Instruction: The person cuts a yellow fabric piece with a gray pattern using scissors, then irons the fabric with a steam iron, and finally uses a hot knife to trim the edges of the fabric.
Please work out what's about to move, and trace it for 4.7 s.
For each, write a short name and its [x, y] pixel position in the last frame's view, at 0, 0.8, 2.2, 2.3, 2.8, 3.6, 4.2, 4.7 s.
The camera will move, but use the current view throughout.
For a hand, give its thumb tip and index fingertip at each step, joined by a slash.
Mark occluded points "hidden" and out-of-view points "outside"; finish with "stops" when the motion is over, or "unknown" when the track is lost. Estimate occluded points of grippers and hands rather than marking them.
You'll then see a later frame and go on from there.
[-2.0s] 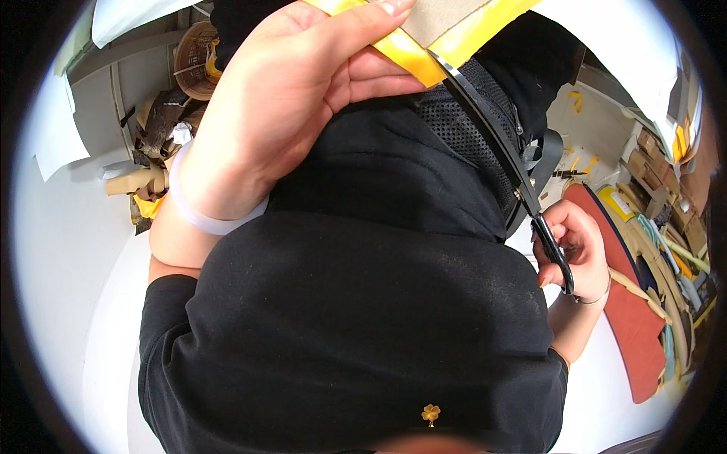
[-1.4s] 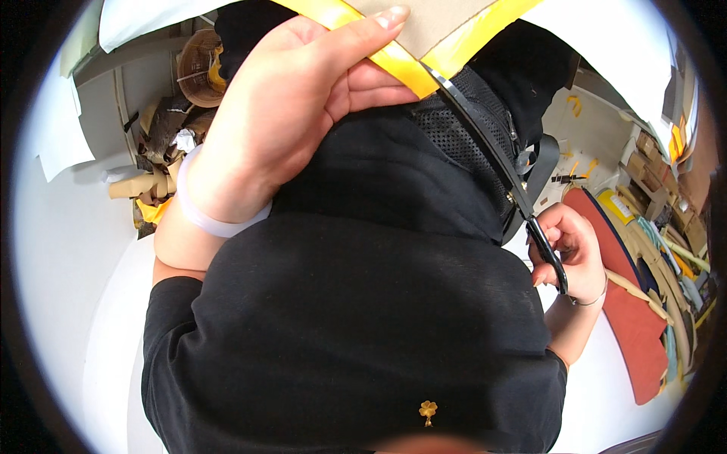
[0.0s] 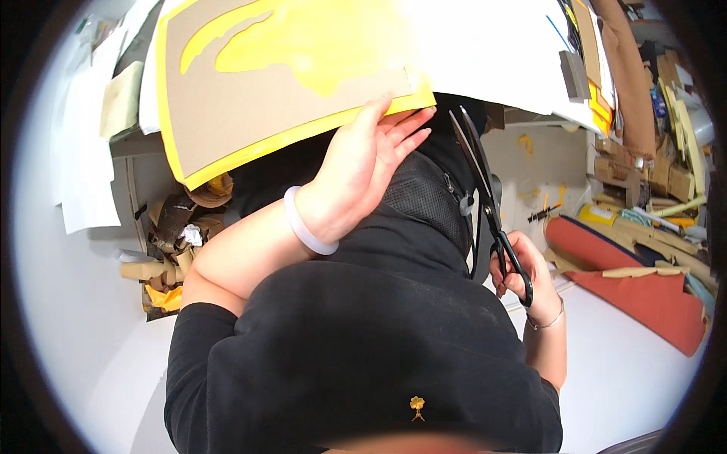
yellow fabric with gray pattern: [290, 62] [313, 80] [325, 82] stops
large black scissors: [491, 213] [472, 213] stops
left hand: [384, 91]/[412, 88] [405, 95]/[427, 101] [395, 96]/[420, 107] stops
right hand: [502, 281]/[499, 253] [473, 274]/[482, 250] [462, 274]/[475, 249] stops

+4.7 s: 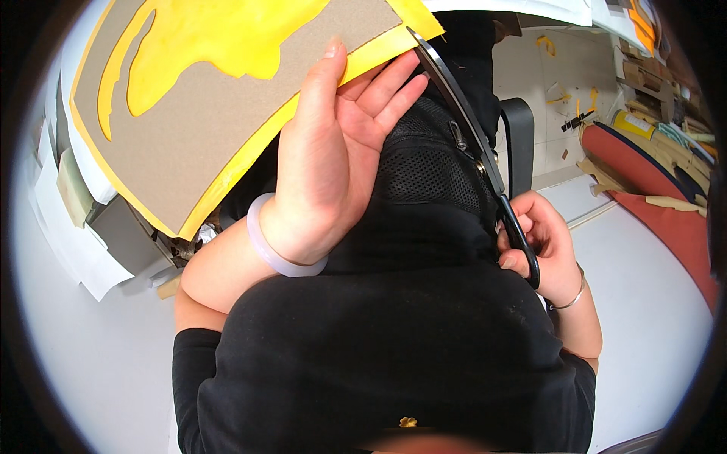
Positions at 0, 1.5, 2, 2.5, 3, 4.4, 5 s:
yellow fabric with gray pattern: [224, 75] [223, 76] [258, 15] [158, 76] [219, 22] [322, 84] [320, 95]
large black scissors: [490, 171] [487, 172] [563, 141] [579, 112] [522, 138] [494, 187] [494, 188]
left hand: [327, 43]/[380, 37] [327, 43]/[380, 36] [358, 88]/[383, 77] [159, 187]/[180, 142] [237, 89]/[270, 66] [280, 84]/[314, 88] [282, 72]/[320, 78]
right hand: [488, 264]/[505, 223] [482, 261]/[500, 221] [557, 242]/[554, 195] [571, 230]/[561, 172] [531, 258]/[532, 193] [525, 276]/[523, 212] [523, 281]/[524, 219]

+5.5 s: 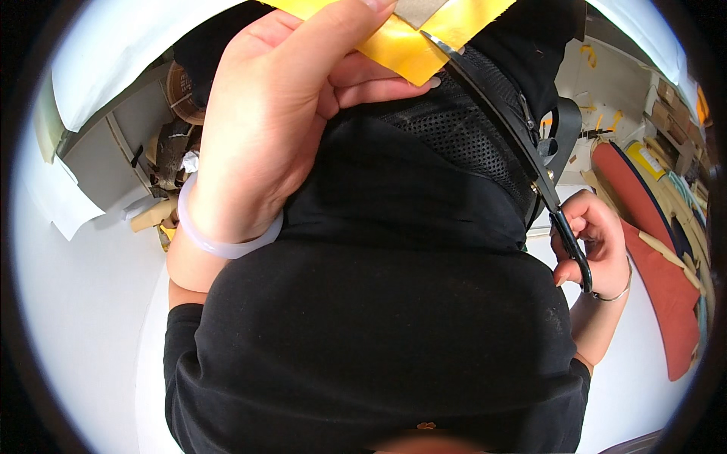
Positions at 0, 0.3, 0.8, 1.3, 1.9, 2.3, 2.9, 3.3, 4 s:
yellow fabric with gray pattern: [411, 25] [414, 25] [418, 26] [419, 26] [417, 28] outside outside outside outside
large black scissors: [543, 186] [545, 185] [548, 185] [550, 185] [550, 185] [548, 180] [609, 168] [622, 125] outside
right hand: [548, 288]/[562, 225] [547, 285]/[565, 225] [552, 287]/[568, 226] [551, 288]/[571, 228] [548, 284]/[569, 227] [555, 296]/[573, 230] [588, 281]/[591, 217] [580, 213]/[594, 179] [512, 40]/[549, 20]

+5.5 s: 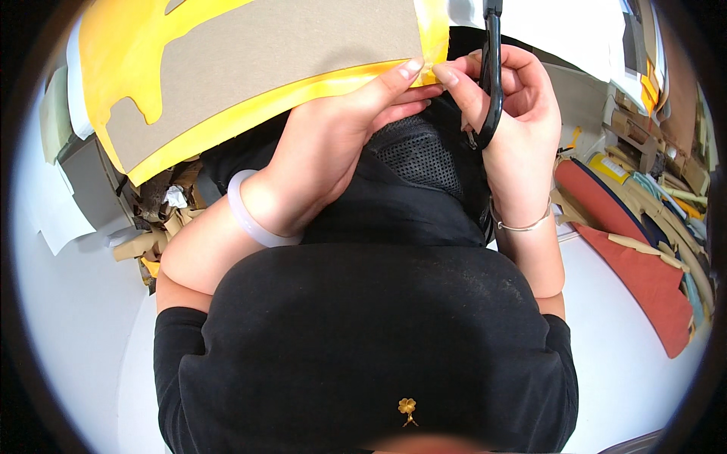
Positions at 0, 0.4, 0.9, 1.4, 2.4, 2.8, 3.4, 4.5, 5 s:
yellow fabric with gray pattern: [250, 54] [248, 54] [249, 56] [251, 54] [250, 44] [241, 31] [239, 56] [241, 63] [242, 66]
large black scissors: [493, 25] [483, 22] [486, 25] [479, 27] [555, 16] outside outside stops
left hand: [400, 64]/[427, 64] [401, 66]/[427, 63] [400, 64]/[429, 63] [391, 59]/[426, 63] [393, 55]/[424, 59] [366, 60]/[396, 64] [374, 100]/[392, 89] [388, 103]/[395, 88] [359, 105]/[376, 67]
right hand: [441, 76]/[472, 54] [433, 70]/[467, 45] [435, 71]/[469, 49] [429, 69]/[458, 42] [516, 41]/[543, 31] [566, 7]/outside [528, 26]/[549, 6] [427, 78]/[431, 59] [435, 82]/[437, 66]

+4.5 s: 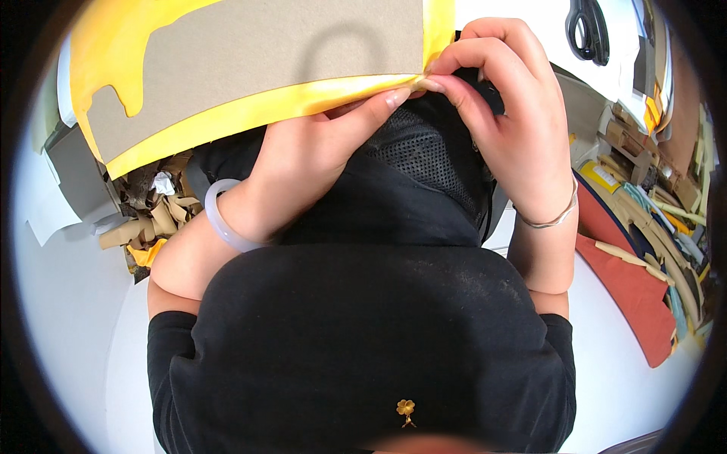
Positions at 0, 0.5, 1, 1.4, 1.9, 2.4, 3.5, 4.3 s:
yellow fabric with gray pattern: [241, 50] [242, 54] [242, 57] [244, 53] [243, 16] outside outside [261, 3]
large black scissors: [584, 16] [584, 16] [584, 16] [584, 16] [588, 7] outside [509, 202] [495, 180]
left hand: [395, 104]/[402, 88] [363, 103]/[384, 64] [360, 97]/[381, 59] [366, 94]/[386, 63] [364, 44]/[395, 50] [427, 37]/[448, 49] [425, 7]/[447, 25] [417, 13]/[453, 33]
right hand: [439, 82]/[446, 63] [446, 87]/[452, 72] [455, 98]/[458, 85] [450, 96]/[461, 77] [568, 46]/[585, 35] [572, 26]/[587, 15] [509, 290]/[503, 250] [477, 266]/[479, 230]

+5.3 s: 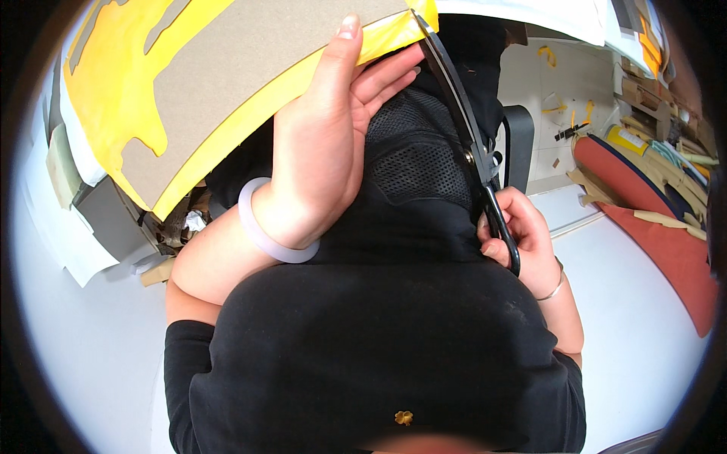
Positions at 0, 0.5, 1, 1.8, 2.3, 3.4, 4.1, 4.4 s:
yellow fabric with gray pattern: [214, 66] [214, 66] [215, 66] [217, 66] [216, 68] [216, 19] [171, 24] [161, 0]
large black scissors: [479, 160] [479, 162] [478, 163] [478, 163] [479, 161] outside hidden hidden
right hand: [471, 253]/[485, 218] [467, 255]/[482, 219] [464, 253]/[482, 221] [465, 253]/[483, 223] [466, 255]/[482, 220] [584, 17]/[607, 33] outside unknown

